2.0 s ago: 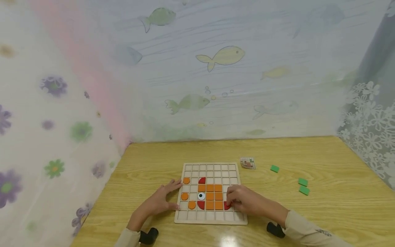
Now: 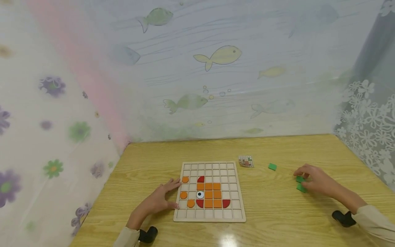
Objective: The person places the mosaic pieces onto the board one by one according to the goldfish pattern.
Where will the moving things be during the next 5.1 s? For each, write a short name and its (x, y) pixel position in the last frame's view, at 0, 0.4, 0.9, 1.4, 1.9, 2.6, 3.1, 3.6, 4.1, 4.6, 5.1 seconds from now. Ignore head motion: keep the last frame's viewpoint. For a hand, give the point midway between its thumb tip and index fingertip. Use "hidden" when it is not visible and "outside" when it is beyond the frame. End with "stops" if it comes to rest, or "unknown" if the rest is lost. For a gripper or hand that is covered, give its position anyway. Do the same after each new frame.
green square tile: (300, 179) (301, 179) (296, 176) (277, 173) (256, 171) (235, 173) (225, 173) stops
right hand: (295, 180) (297, 180) (293, 178) (276, 174) (255, 172) (232, 173) (223, 173) (221, 173) (227, 173) (244, 172) (264, 175)

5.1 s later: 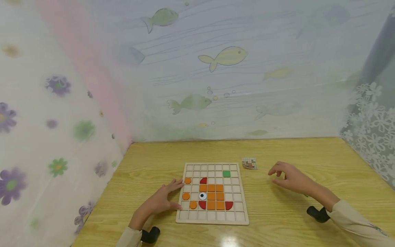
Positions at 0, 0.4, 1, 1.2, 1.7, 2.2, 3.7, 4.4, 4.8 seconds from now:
green square tile: (306, 192) (306, 192) (306, 192) (309, 191) (302, 190) (291, 189) (245, 183) (230, 181) (227, 181)
right hand: (268, 178) (283, 184) (301, 195) (303, 193) (297, 191) (288, 190) (243, 184) (227, 182) (224, 182)

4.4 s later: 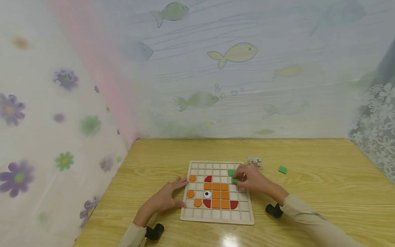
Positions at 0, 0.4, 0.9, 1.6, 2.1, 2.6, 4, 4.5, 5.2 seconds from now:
green square tile: (283, 169) (283, 169) (283, 169) (283, 169) (283, 169) (283, 169) (282, 171) (278, 172) (260, 173)
right hand: (233, 181) (229, 181) (231, 182) (255, 172) (275, 169) (282, 170) (280, 172) (275, 172) (259, 174)

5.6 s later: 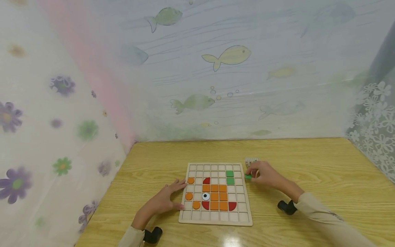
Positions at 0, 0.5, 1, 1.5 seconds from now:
green square tile: (248, 177) (239, 180) stops
right hand: (247, 177) (239, 180) stops

